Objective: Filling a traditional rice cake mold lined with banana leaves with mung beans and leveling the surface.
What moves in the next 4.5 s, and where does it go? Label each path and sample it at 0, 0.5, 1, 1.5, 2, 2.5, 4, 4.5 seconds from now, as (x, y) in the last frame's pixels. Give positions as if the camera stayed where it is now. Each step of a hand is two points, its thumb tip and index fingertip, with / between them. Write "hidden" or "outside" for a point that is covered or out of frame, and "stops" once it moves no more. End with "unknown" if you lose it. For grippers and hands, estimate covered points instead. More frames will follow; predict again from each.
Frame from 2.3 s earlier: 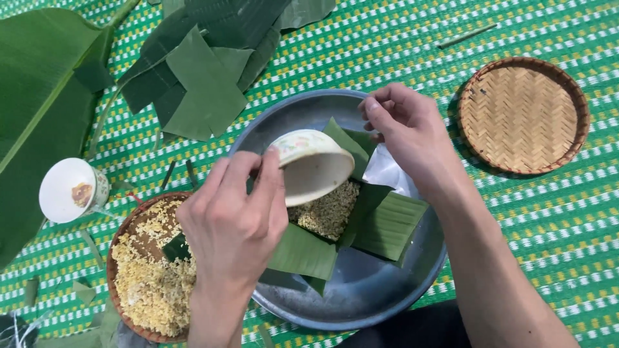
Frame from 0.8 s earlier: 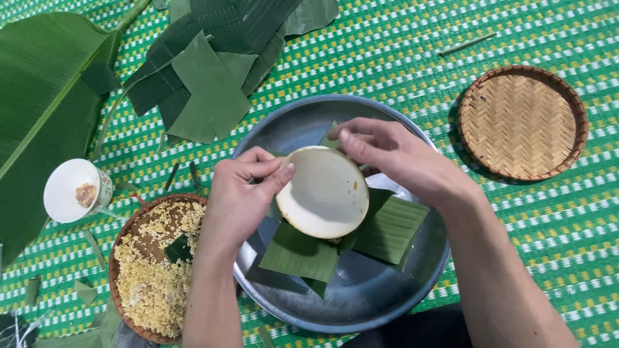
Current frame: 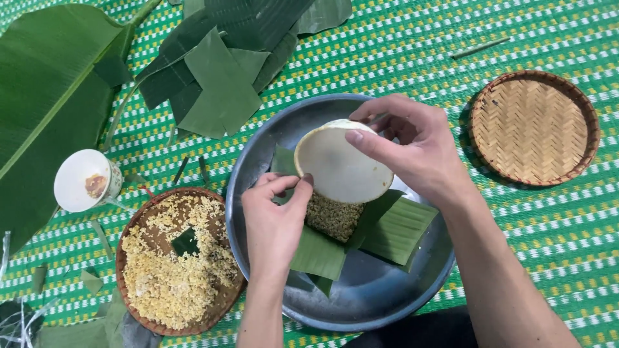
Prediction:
empty white floral ceramic bowl: (343, 161) (351, 144) (382, 111) (363, 142) (357, 145) (373, 135) (345, 143) (330, 147)
left hand: (311, 181)/(307, 181) (314, 210)/(313, 201) (314, 214)/(311, 197) (358, 229)/(368, 188) (355, 227)/(368, 174) (325, 220)/(320, 214) (331, 216)/(316, 186) (328, 223)/(318, 216)
right hand: (351, 140)/(353, 124) (373, 107)/(368, 102) (427, 82)/(400, 92) (392, 104)/(380, 119) (378, 110)/(374, 120) (408, 96)/(389, 108) (376, 106)/(358, 119) (360, 113)/(342, 102)

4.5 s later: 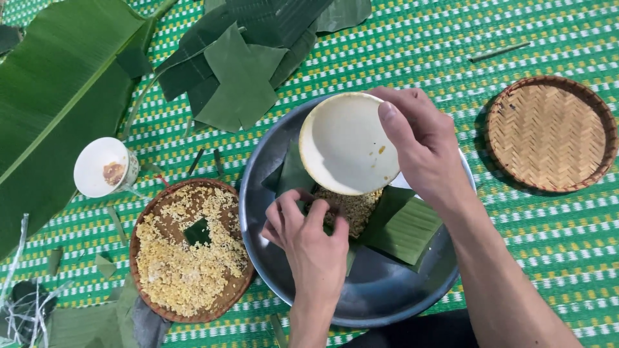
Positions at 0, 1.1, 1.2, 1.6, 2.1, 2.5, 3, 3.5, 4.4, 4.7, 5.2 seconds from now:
empty white floral ceramic bowl: (350, 144) (345, 158) (344, 158) (342, 158) (340, 154) (342, 153) (338, 151) (339, 155) (303, 157) (205, 136) (214, 145)
left hand: (342, 221)/(332, 214) (343, 202)/(341, 166) (344, 201)/(342, 167) (337, 210)/(333, 190) (339, 210)/(335, 200) (344, 191)/(339, 173) (367, 212)/(365, 200) (340, 213)/(339, 191) (266, 183)/(268, 179) (181, 171)/(188, 172) (193, 184)/(192, 182)
right hand: (385, 111)/(365, 98) (374, 146)/(351, 124) (372, 150)/(350, 126) (372, 167)/(345, 138) (374, 179)/(341, 149) (369, 180)/(337, 150) (362, 173)/(340, 145) (367, 156)/(350, 130) (356, 128)/(328, 126) (401, 116)/(397, 102) (410, 114)/(409, 106)

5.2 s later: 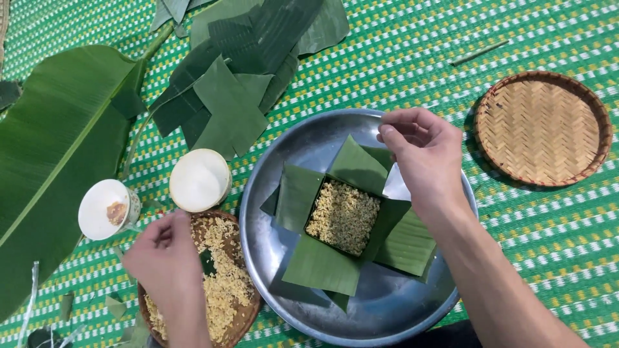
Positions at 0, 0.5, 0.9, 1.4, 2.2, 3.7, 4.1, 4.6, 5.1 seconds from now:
empty white floral ceramic bowl: (200, 181) (200, 181) (200, 181) (200, 181) (200, 181) (197, 175) (200, 177) (298, 208) (345, 212)
left hand: (184, 218)/(183, 216) (333, 254)/(326, 237) (338, 244)/(322, 227) (343, 224)/(319, 195) (351, 216)/(328, 194) (204, 199)/(205, 196) (210, 206)/(207, 197) (264, 260)/(284, 238) (321, 243)/(335, 229)

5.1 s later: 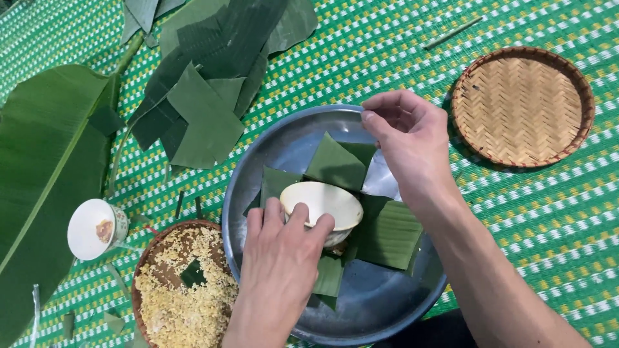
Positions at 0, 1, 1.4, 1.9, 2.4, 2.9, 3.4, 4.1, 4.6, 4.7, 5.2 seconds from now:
empty white floral ceramic bowl: (322, 213) (332, 236) (316, 194) (324, 190) (332, 202) (167, 153) (161, 185) stops
banana leaf lining of the cake mold: (327, 222) (327, 222) (327, 222) (327, 222) (327, 222) (327, 222) (327, 222) (320, 209) stops
left hand: (307, 244)/(319, 229) (337, 280)/(337, 248) (331, 201)/(326, 203) (336, 200)/(334, 203) (352, 216)/(349, 221) (187, 179)/(182, 174) (195, 209)/(178, 199) (355, 251)/(332, 247) (342, 253)/(333, 259) (341, 254)/(333, 264) (338, 247)/(325, 245)
right hand: (368, 118)/(364, 110) (364, 123)/(359, 115) (367, 119)/(364, 111) (366, 118)/(365, 109) (367, 118)/(364, 110) (366, 116)/(364, 108) (370, 168)/(358, 153) (364, 189)/(350, 177) (356, 192)/(350, 180) (356, 193)/(349, 181) (358, 196)/(352, 171)

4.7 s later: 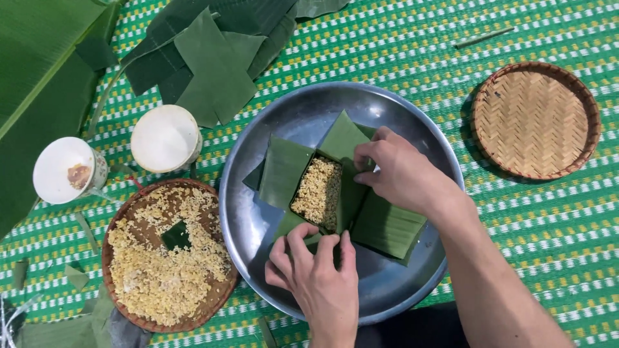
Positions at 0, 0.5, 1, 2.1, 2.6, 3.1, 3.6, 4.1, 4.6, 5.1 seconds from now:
left hand: (347, 242)/(338, 251) (342, 235)/(332, 231) (356, 243)/(349, 227) (360, 238)/(351, 218) (358, 239)/(350, 218) (359, 241)/(350, 218) (314, 251)/(308, 233) (289, 264)/(284, 256) (341, 266)/(337, 244) (350, 255)/(341, 241)
right hand: (366, 184)/(362, 172) (366, 188)/(364, 162) (365, 188)/(392, 133) (366, 199)/(388, 130) (367, 202)/(386, 128) (378, 186)/(398, 119) (399, 119)/(403, 134) (368, 185)/(354, 181) (357, 195)/(338, 191) (342, 214)/(342, 207)

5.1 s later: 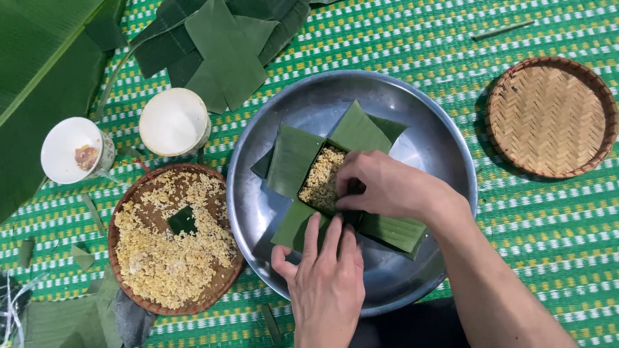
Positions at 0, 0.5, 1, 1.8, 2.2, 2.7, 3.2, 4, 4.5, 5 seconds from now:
left hand: (355, 248)/(346, 233) (350, 242)/(333, 220) (348, 250)/(336, 223) (339, 243)/(326, 216) (341, 246)/(330, 227) (257, 255)/(259, 232) (332, 258)/(326, 236) (353, 247)/(341, 208) (351, 249)/(342, 204) (350, 259)/(349, 211)
right hand: (348, 206)/(348, 199) (356, 209)/(349, 205) (351, 207)/(347, 202) (350, 208)/(343, 197) (350, 209)/(342, 196) (349, 213)/(342, 191) (351, 209)/(345, 193) (353, 177)/(347, 178) (356, 186)/(354, 184) (357, 182)/(355, 179)

